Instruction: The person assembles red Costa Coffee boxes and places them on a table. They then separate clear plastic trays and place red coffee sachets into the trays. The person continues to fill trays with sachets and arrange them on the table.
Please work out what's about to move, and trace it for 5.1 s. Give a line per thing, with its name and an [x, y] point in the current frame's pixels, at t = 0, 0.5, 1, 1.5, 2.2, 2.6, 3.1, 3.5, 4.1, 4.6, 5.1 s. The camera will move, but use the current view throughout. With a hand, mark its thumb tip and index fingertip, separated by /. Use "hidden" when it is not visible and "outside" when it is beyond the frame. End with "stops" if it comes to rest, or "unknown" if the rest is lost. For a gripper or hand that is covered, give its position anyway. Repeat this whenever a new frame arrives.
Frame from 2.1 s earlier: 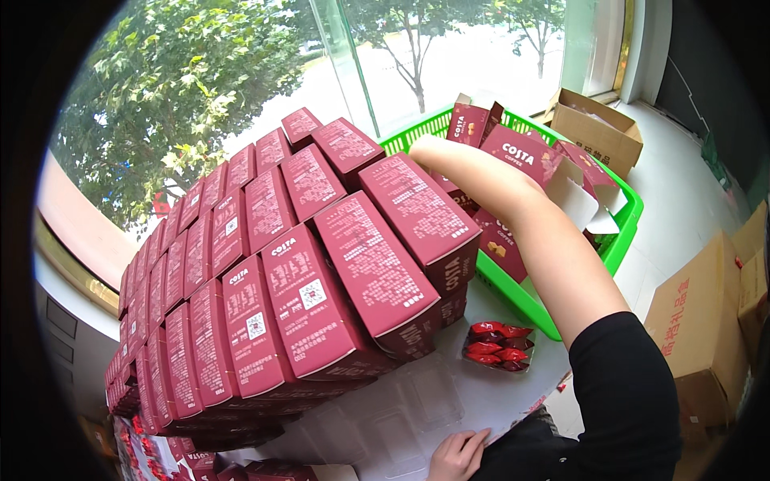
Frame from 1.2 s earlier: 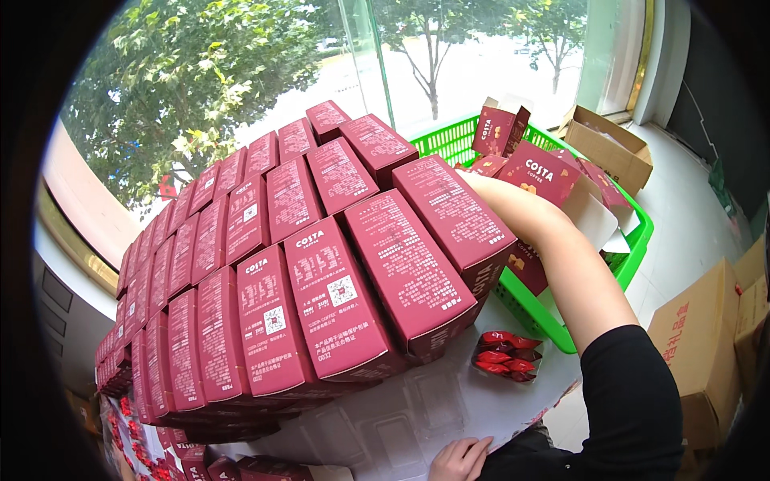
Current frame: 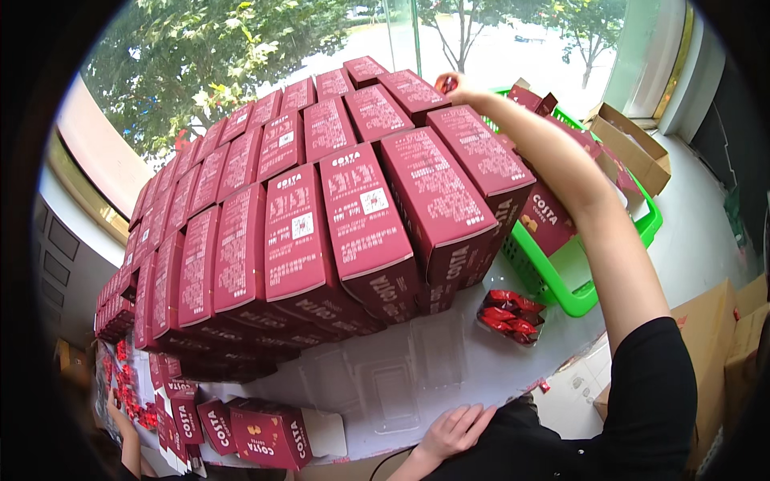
clear plastic tray: [439, 355] [439, 355] [469, 409] [467, 416] [479, 408] [472, 408] [470, 408] stops
bunch of red coffee sachets: [448, 84] [578, 70] [509, 325] [431, 355] [427, 347] stops
small bunch of red coffee sachets: hidden hidden hidden hidden hidden [487, 357] [485, 405] [464, 419] [474, 415] [464, 404] [463, 409]
left hand: [477, 417]/[491, 408] [449, 396]/[451, 377] [479, 429]/[455, 419] [464, 428]/[440, 426] [473, 425]/[463, 425] [474, 424]/[459, 421] [475, 426]/[454, 404] [473, 424]/[453, 400] [463, 423]/[458, 412] [467, 424]/[469, 412] [468, 423]/[469, 412]
right hand: [436, 110]/[433, 87] [566, 43]/[562, 26] [506, 352]/[485, 296] [450, 378]/[417, 385] [455, 350]/[411, 345] [461, 378]/[466, 355] [485, 424]/[491, 392] [485, 426]/[477, 411] [473, 427]/[476, 401] [489, 393]/[468, 386] [486, 400]/[473, 387]

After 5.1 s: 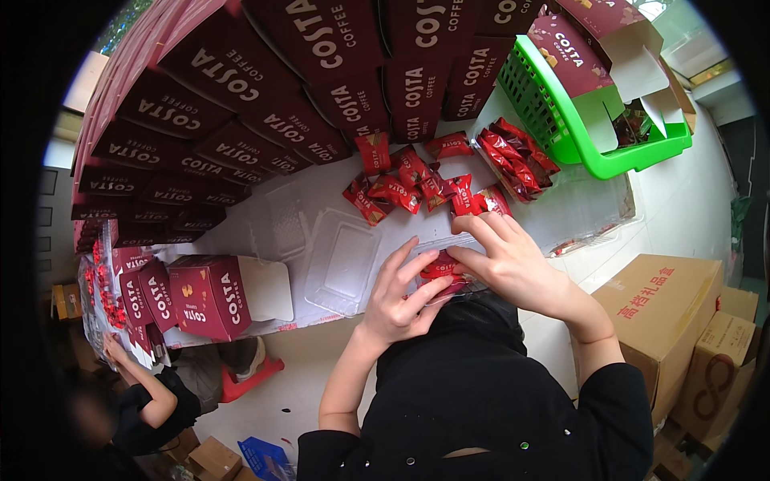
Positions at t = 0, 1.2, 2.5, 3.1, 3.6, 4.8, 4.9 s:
clear plastic tray: [450, 265] [465, 272] [461, 277] [463, 280] [455, 276] [457, 263] [457, 264]
red coffee sachet: [491, 201] [511, 222] [441, 271] [437, 271] [438, 273] [435, 264] [434, 264]
red coffee sachet: [461, 196] [461, 196] [452, 200] [440, 259] [429, 257] [432, 248] [432, 248]
dark red coffee sachet: [432, 188] [432, 188] [432, 188] [432, 188] [432, 188] [494, 273] [496, 268]
small bunch of red coffee sachets: [443, 273] [447, 283] [458, 289] [458, 291] [458, 290] [457, 282] [457, 281]
left hand: [446, 293]/[449, 279] [443, 299]/[454, 288] [441, 305]/[453, 295] [443, 306]/[455, 293] [441, 305]/[453, 295] [441, 298]/[449, 288] [441, 297]/[449, 289]
right hand: [473, 267]/[460, 245] [531, 236]/[530, 211] [477, 210]/[450, 191] [485, 274]/[451, 251] [470, 270]/[446, 251] [504, 292]/[482, 278] [500, 289]/[487, 272]

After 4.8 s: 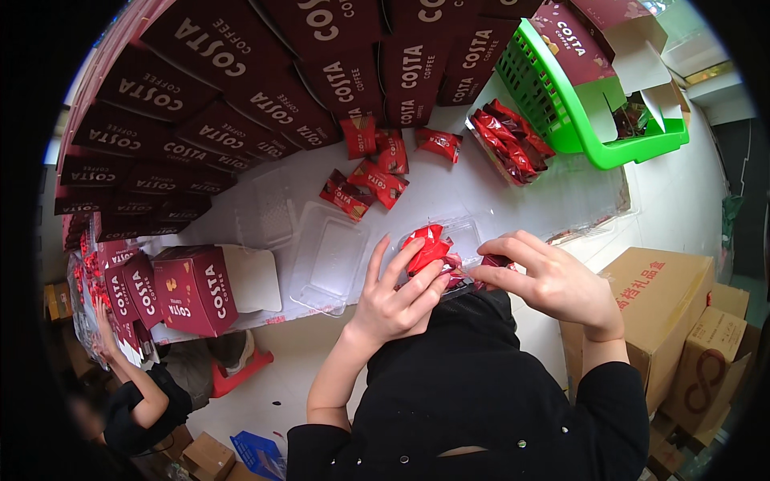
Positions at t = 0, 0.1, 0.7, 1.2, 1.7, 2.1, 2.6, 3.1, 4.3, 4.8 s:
red coffee sachet: [438, 143] [438, 143] [438, 143] [438, 143] [438, 143] [425, 145] [464, 266] [458, 258] [463, 253] [460, 251]
dark red coffee sachet: [493, 263] [495, 258] [479, 272] [456, 270] [468, 259] [470, 259] hidden hidden hidden hidden
red coffee sachet: [378, 183] [378, 183] [378, 183] [378, 183] [378, 183] [378, 183] [378, 183] [378, 183] [381, 178] [467, 230]
small bunch of red coffee sachets: [450, 272] [450, 271] [445, 270] [438, 268] [438, 280] [441, 281] [436, 281] [433, 282] [433, 282] [430, 274]
left hand: [434, 288]/[442, 279] [434, 288]/[442, 279] [432, 283]/[435, 277] [430, 281]/[432, 272] [431, 291]/[462, 283] [434, 291]/[463, 285] [436, 291]/[463, 284] [425, 290]/[458, 274] [424, 291]/[462, 276] [418, 285]/[460, 270]
right hand: [499, 283]/[477, 268] [496, 280]/[482, 261] [496, 285]/[478, 273] [488, 280]/[473, 266] [478, 200]/[471, 176] [464, 160]/[444, 134] [499, 264]/[469, 255] [490, 265]/[469, 257] [386, 191]/[386, 159] [493, 239]/[457, 232]

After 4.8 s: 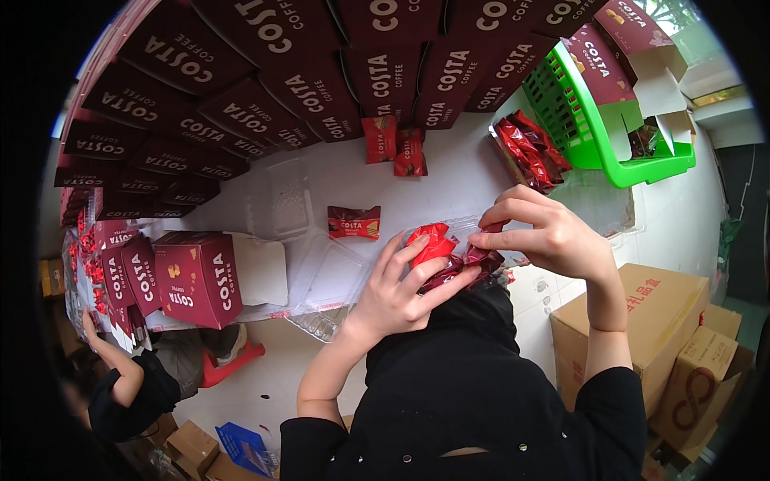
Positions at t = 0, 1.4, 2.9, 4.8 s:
clear plastic tray: [455, 256] [457, 257] [458, 252] [445, 199]
red coffee sachet: [487, 236] [477, 234] [467, 226] hidden
red coffee sachet: [410, 153] [420, 156] [480, 232] hidden
right hand: [509, 247]/[477, 237] [449, 171]/[428, 155] [487, 273]/[488, 228] [471, 228]/[475, 191]

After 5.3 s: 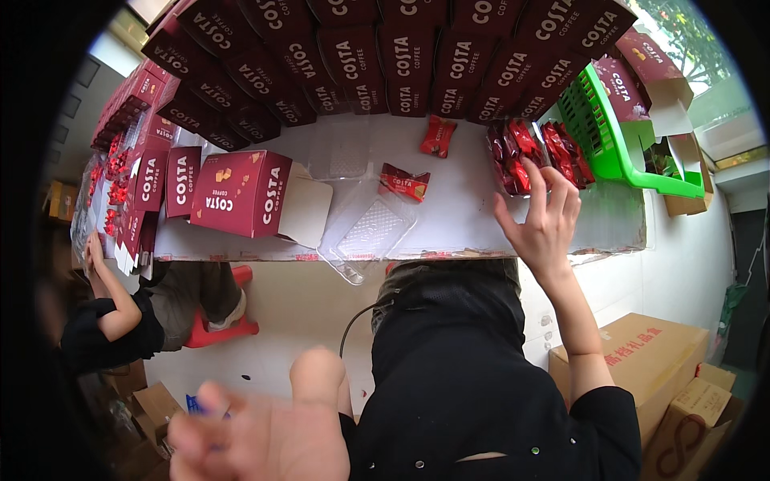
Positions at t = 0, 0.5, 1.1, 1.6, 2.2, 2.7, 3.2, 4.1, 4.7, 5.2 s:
clear plastic tray: [369, 231] [369, 231] [406, 231] [410, 234] [429, 223] [447, 208] [436, 219] [447, 217] [454, 204] [455, 205]
red coffee sachet: [438, 137] [438, 137] [432, 144] [423, 216] [435, 246] [435, 244] [423, 248] [421, 241] [430, 231] [430, 229]
dark red coffee sachet: [404, 183] [393, 182] [426, 155] [447, 214] [458, 203] [437, 230] [434, 236] [425, 238] [433, 229] [434, 228]
open red Costa Coffee box: [622, 88] [622, 88] [622, 88] [622, 88] [622, 88] [622, 88] [622, 88] [630, 83] [631, 16] [630, 26]
left hand: outside [371, 275]/[365, 268] [404, 275]/[381, 269] [424, 269]/[386, 222] [431, 256]/[425, 239] [441, 254]/[429, 228] [428, 255]/[430, 243] [422, 255]/[417, 245] [427, 244]/[428, 233] [428, 242]/[427, 233]
right hand: [507, 194]/[527, 165] [399, 195]/[403, 168] [427, 161]/[426, 142] [445, 222]/[425, 197] [451, 219]/[449, 190] [457, 246]/[438, 230] [452, 252]/[442, 230] [627, 131]/[633, 104] [639, 29]/[627, 13] [631, 72]/[625, 69]

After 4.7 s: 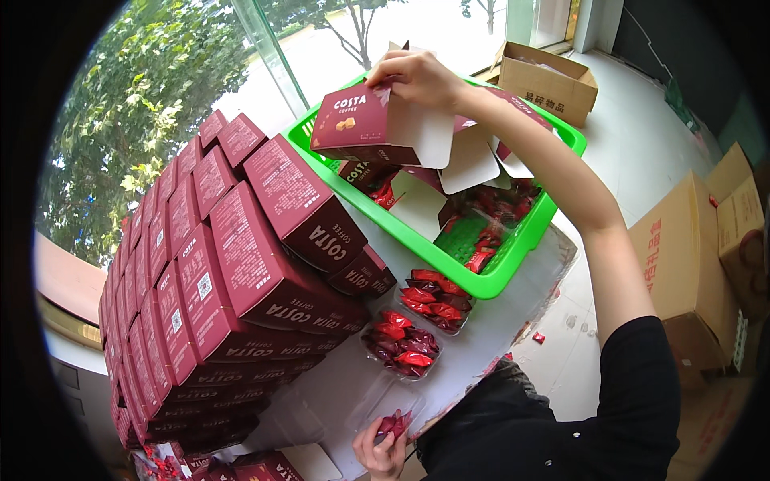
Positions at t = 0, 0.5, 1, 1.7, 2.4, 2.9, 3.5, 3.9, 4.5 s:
open red Costa Coffee box: [359, 120] [360, 150] [360, 148] [366, 125] stops
right hand: [393, 86]/[371, 86] [425, 140]/[421, 140] [411, 182]/[435, 167] [362, 62]/[358, 94] [387, 211]/[383, 184] [392, 208]/[363, 176] [396, 222]/[360, 197] [402, 212]/[364, 189] [398, 217]/[378, 202]

